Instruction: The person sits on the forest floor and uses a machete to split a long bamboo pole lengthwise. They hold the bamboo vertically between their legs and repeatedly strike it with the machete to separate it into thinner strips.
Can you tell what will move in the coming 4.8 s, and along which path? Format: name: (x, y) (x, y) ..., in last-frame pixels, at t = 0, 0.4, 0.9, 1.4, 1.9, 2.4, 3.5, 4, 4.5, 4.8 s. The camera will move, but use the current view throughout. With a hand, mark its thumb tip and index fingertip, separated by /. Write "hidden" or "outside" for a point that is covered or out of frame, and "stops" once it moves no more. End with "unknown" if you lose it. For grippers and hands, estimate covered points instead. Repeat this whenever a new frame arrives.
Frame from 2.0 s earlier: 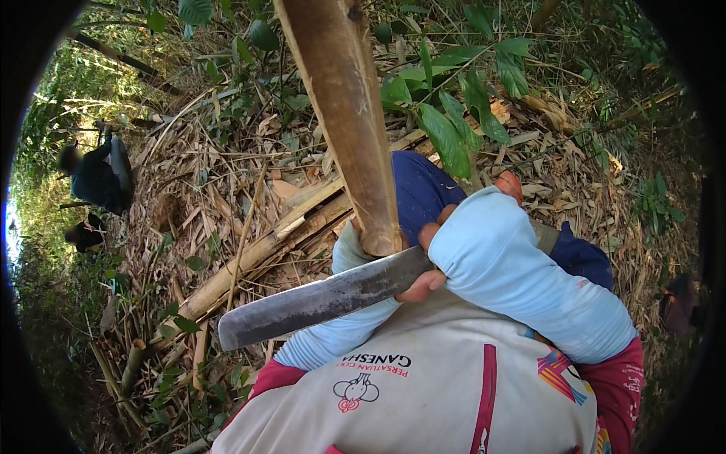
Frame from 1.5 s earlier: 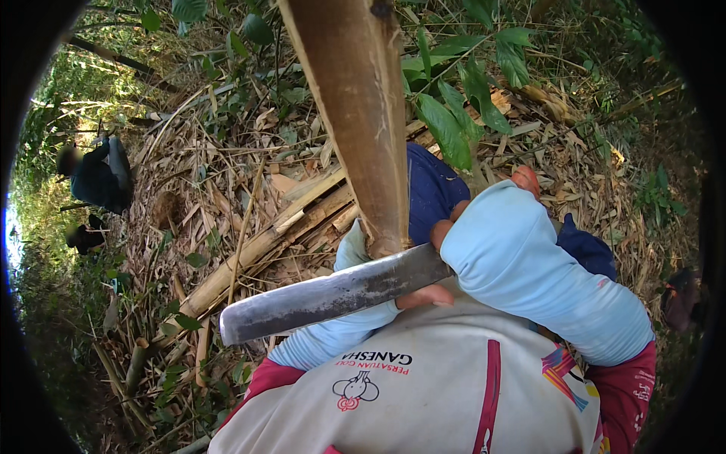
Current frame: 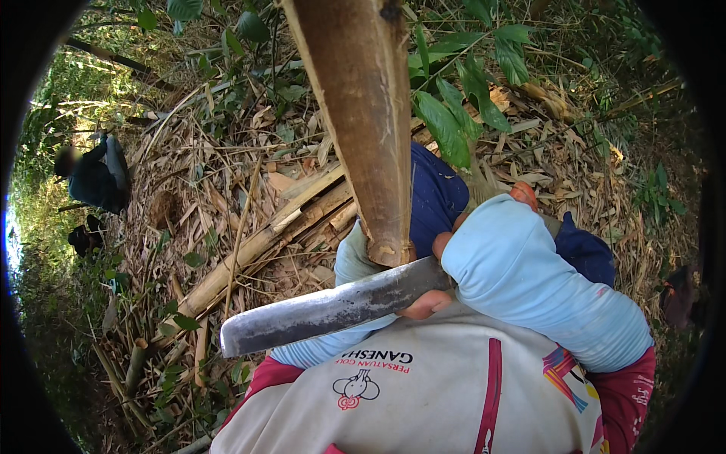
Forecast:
machete with wooden handle: (365, 299) (374, 288) (364, 296) (360, 299) (367, 289) (381, 266) (388, 250) (387, 257) (394, 266) (393, 290)
split bamboo piece: (374, 148) (383, 151) (387, 149) (398, 148) (402, 144) (416, 129) (449, 126) (439, 128) (451, 132) (466, 154)
left hand: (443, 308)/(398, 196) (446, 306)/(405, 214) (441, 323)/(391, 206) (439, 305)/(402, 209) (418, 271)/(399, 193) (378, 199)/(435, 197) (476, 263)/(439, 194) (405, 188)/(446, 201) (478, 286)/(433, 203) (461, 284)/(449, 218)
right hand: (455, 269)/(461, 255) (467, 257)/(473, 248) (458, 266)/(456, 254) (445, 276)/(455, 261) (428, 303)/(468, 260) (450, 265)/(470, 236) (471, 243)/(481, 226) (467, 242)/(476, 231) (474, 254)/(483, 245) (454, 304)/(488, 266)

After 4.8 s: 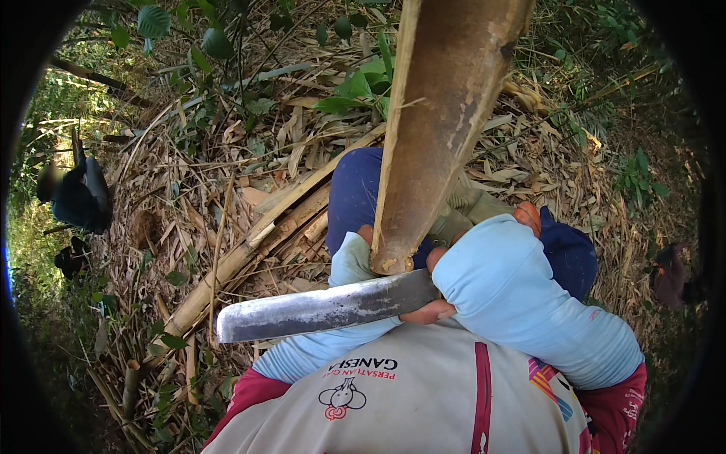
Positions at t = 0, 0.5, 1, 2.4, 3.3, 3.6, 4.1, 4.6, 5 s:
machete with wooden handle: (361, 301) (365, 303) (373, 304) (359, 301) (334, 306) (315, 309) (323, 312) (342, 321) (345, 303)
split bamboo piece: (425, 159) (431, 160) (437, 164) (406, 164) (354, 158) (313, 162) (320, 162) (360, 166) (380, 159)
left hand: (427, 292)/(413, 224) (457, 324)/(413, 237) (465, 315)/(417, 231) (434, 297)/(405, 225) (403, 308)/(361, 215) (399, 322)/(338, 212) (402, 313)/(354, 214) (340, 245)/(404, 228) (405, 295)/(390, 229)
right hand: (424, 311)/(456, 270) (425, 314)/(462, 277) (438, 297)/(469, 277) (444, 266)/(455, 252) (422, 272)/(423, 255) (395, 268)/(400, 248) (401, 276)/(408, 254) (418, 291)/(426, 265) (425, 280)/(425, 253)

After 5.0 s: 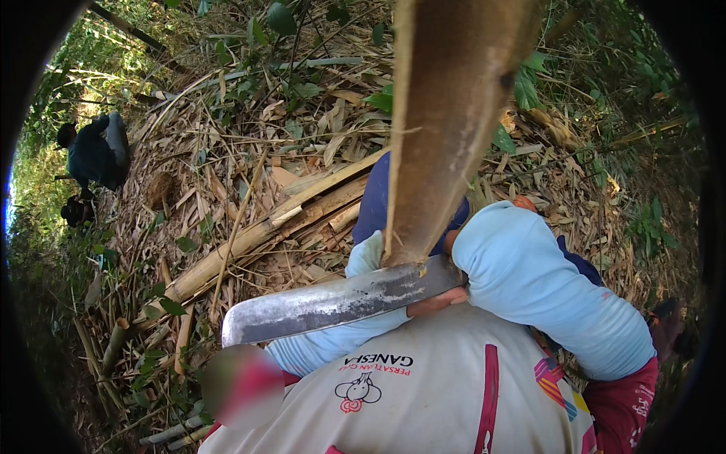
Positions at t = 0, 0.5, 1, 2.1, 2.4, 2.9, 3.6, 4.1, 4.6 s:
machete with wooden handle: (374, 292) (364, 304) (364, 312) (383, 320) (385, 298) (399, 282) (420, 298) (413, 305) (420, 310)
split bamboo piece: (434, 159) (400, 156) (438, 162) (461, 156) (460, 158) (475, 151) (511, 173) (516, 173) (530, 183)
left hand: (439, 289)/(432, 227) (377, 233)/(399, 222) (381, 255)/(401, 234) (423, 248)/(422, 221) (383, 218)/(408, 209) (420, 254)/(424, 222) (442, 260)/(443, 242) (443, 267)/(450, 257) (448, 277)/(445, 254)
right hand: (455, 279)/(459, 255) (444, 304)/(456, 260) (451, 301)/(435, 256) (489, 292)/(478, 268) (490, 286)/(486, 263) (499, 273)/(489, 253) (513, 269)/(501, 249) (515, 285)/(503, 266) (516, 279)/(509, 264)

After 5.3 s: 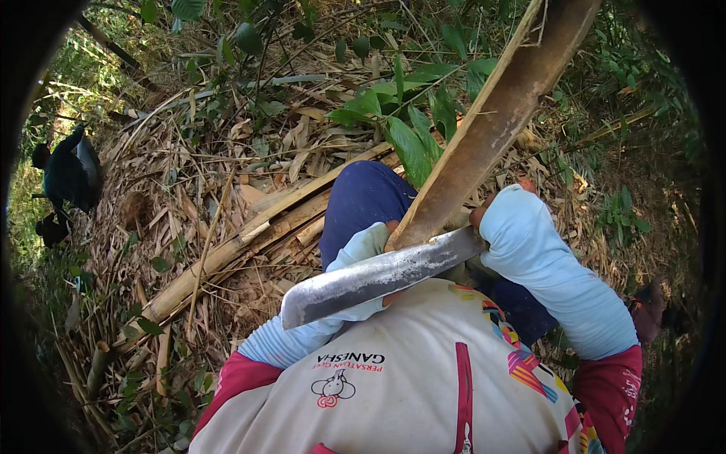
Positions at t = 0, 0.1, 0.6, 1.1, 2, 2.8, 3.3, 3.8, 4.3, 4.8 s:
machete with wooden handle: (403, 268) (395, 249) (475, 153) (448, 175) (448, 186) (547, 93) (639, 55) (558, 136) (501, 160) (488, 172)
split bamboo piece: (474, 148) (460, 131) (341, 132) (282, 115) (282, 118) (287, 127) (330, 150) (297, 130) (294, 96) (319, 91)
left hand: (407, 255)/(406, 235) (401, 226)/(410, 215) (366, 190)/(353, 164) (327, 160)/(296, 120) (243, 143)/(295, 115) (254, 133)/(307, 96) (283, 139)/(369, 108) (235, 150)/(344, 86) (205, 161)/(330, 77) (243, 115)/(338, 69)
right hand: (491, 243)/(481, 225) (479, 237)/(473, 219) (468, 225)/(478, 218) (457, 248)/(462, 236) (453, 252)/(459, 240) (496, 155)/(511, 143) (573, 126)/(585, 98) (513, 192)/(523, 171) (483, 223)/(486, 205) (472, 235)/(476, 217)

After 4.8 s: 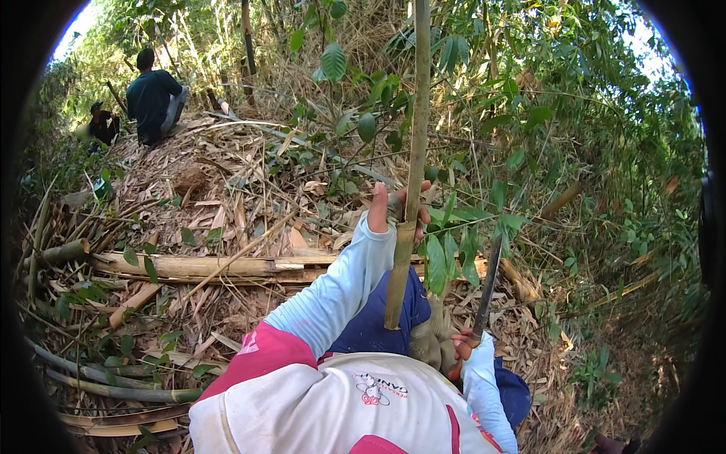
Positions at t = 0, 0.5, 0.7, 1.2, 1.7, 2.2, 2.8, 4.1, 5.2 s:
machete with wooden handle: (485, 299) (497, 300) (510, 289) (546, 286) (568, 301) (578, 320) (578, 313) (590, 272) (544, 261)
split bamboo piece: (414, 193) (393, 180) (388, 187) (398, 210) (412, 264) (453, 308) (435, 304) (443, 288) (469, 195)
left hand: (373, 181)/(426, 186) (398, 188)/(397, 181) (394, 192)/(395, 180) (394, 211)/(407, 199) (432, 271)/(452, 268) (325, 367)/(428, 296) unknown
right hand: (456, 342)/(464, 331) (463, 336)/(478, 318) (471, 329)/(489, 312) (526, 292)/(521, 289) (557, 296)/(546, 292) (553, 315)/(547, 313) (553, 317)/(548, 317) (559, 281)/(561, 276) (524, 292)/(535, 277)

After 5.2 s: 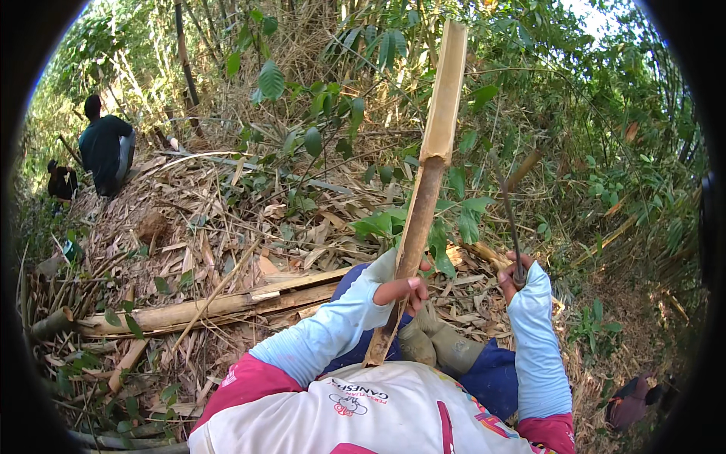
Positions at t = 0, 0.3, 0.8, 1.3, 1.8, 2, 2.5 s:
machete with wooden handle: (515, 241) (423, 244) (374, 284) (393, 279) (396, 296) (399, 284) (430, 230)
split bamboo piece: (427, 193) (394, 185) (443, 185) (456, 197) (460, 204) stops
left hand: (418, 280)/(423, 260) (398, 298)/(410, 269) (428, 304)/(423, 276) (433, 316)/(434, 282) (441, 324)/(439, 292) (438, 326)/(432, 292) (433, 329)/(424, 294)
right hand: (501, 275)/(510, 258) (467, 283)/(466, 256) (448, 294)/(442, 273) (465, 283)/(463, 266) (462, 306)/(457, 288) (469, 298)/(462, 276) (489, 271)/(487, 257)

